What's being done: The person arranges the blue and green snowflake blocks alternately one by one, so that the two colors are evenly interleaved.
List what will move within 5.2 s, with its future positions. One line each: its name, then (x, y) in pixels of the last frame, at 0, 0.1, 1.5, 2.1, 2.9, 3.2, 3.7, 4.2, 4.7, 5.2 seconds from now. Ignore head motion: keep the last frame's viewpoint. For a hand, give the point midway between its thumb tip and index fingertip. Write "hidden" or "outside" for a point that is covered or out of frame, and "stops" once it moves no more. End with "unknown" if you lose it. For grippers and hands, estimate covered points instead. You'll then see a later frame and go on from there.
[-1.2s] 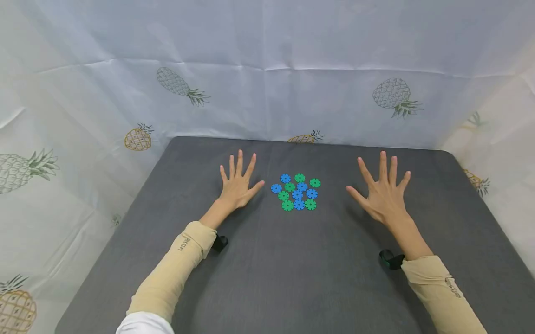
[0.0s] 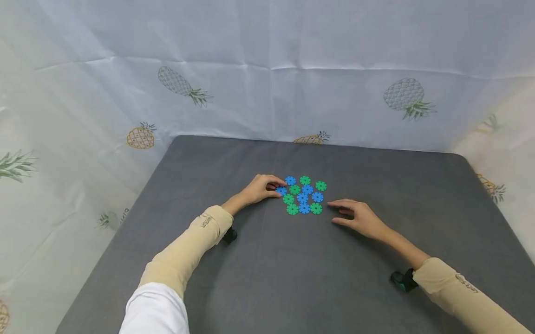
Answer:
blue snowflake block: (282, 191) (282, 192) (260, 169) (255, 164) stops
left hand: (284, 192) (284, 191) (259, 169) (256, 164) stops
right hand: (332, 215) (332, 215) (335, 215) (336, 215) (336, 216) (336, 216) (340, 201) (331, 184) (325, 189) (324, 189)

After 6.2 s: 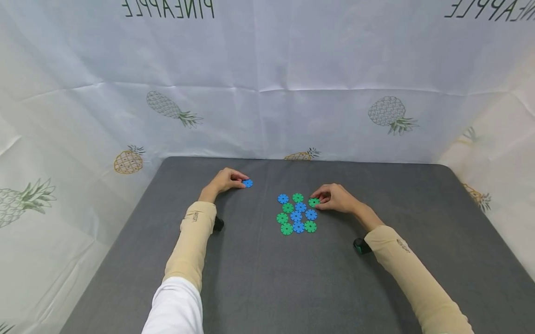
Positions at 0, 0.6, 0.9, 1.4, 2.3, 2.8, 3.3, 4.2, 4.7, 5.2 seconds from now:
green snowflake block: (313, 202) (313, 202) (313, 198) (301, 187) (269, 181) (260, 182) stops
right hand: (315, 204) (314, 204) (315, 202) (301, 188) (269, 182) (260, 182) stops

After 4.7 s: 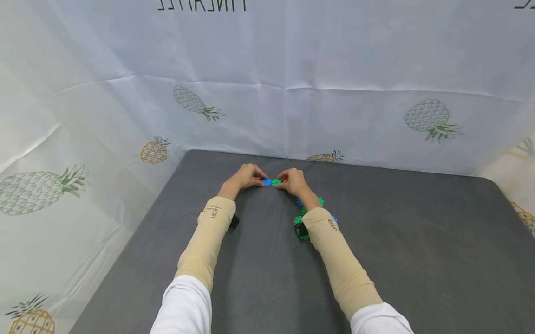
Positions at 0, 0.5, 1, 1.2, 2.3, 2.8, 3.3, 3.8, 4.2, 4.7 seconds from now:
right hand: (276, 183) (277, 182) (277, 182) (277, 182) (278, 182) (278, 183) (286, 179) (299, 184) (322, 207) (332, 224)

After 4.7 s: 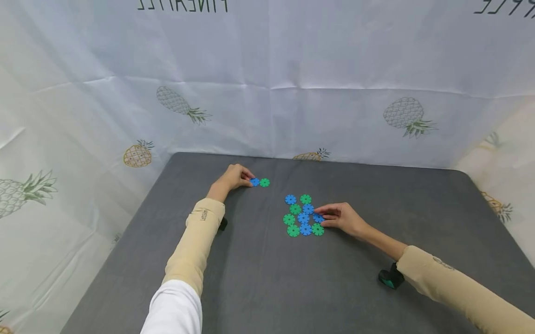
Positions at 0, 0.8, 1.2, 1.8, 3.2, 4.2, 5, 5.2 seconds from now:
blue snowflake block: (318, 218) (322, 216) (323, 195) (299, 179) (276, 184) stops
right hand: (320, 220) (322, 219) (324, 198) (299, 180) (275, 184) (273, 184) (275, 182) (282, 180)

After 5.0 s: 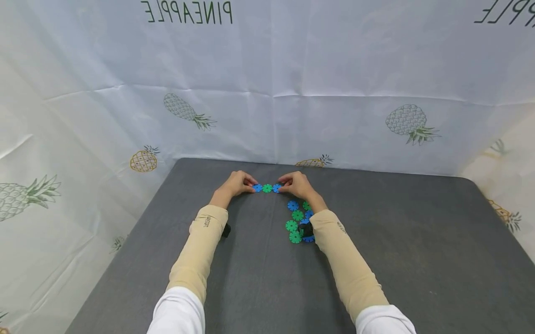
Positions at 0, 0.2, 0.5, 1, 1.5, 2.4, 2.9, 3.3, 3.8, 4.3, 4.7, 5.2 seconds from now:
green snowflake block: (307, 205) (307, 205) (307, 205) (307, 205) (307, 205) (309, 205) (315, 202) (314, 195) (310, 192) (307, 192) (302, 191) (296, 190)
right hand: (278, 187) (285, 185) (299, 186) (307, 196) (308, 198) (309, 207) (314, 204) (313, 197) (308, 193) (306, 194) (301, 192) (294, 191)

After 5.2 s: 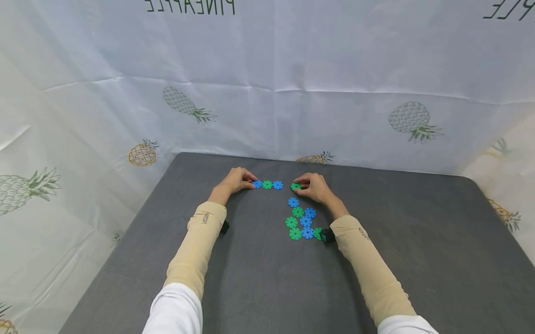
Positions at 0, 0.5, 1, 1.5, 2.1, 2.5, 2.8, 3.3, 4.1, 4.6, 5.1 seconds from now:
right hand: (295, 188) (289, 187) (287, 187) (288, 186) (288, 186) (289, 185) (294, 180) (312, 180) (321, 216) (324, 232) (320, 221)

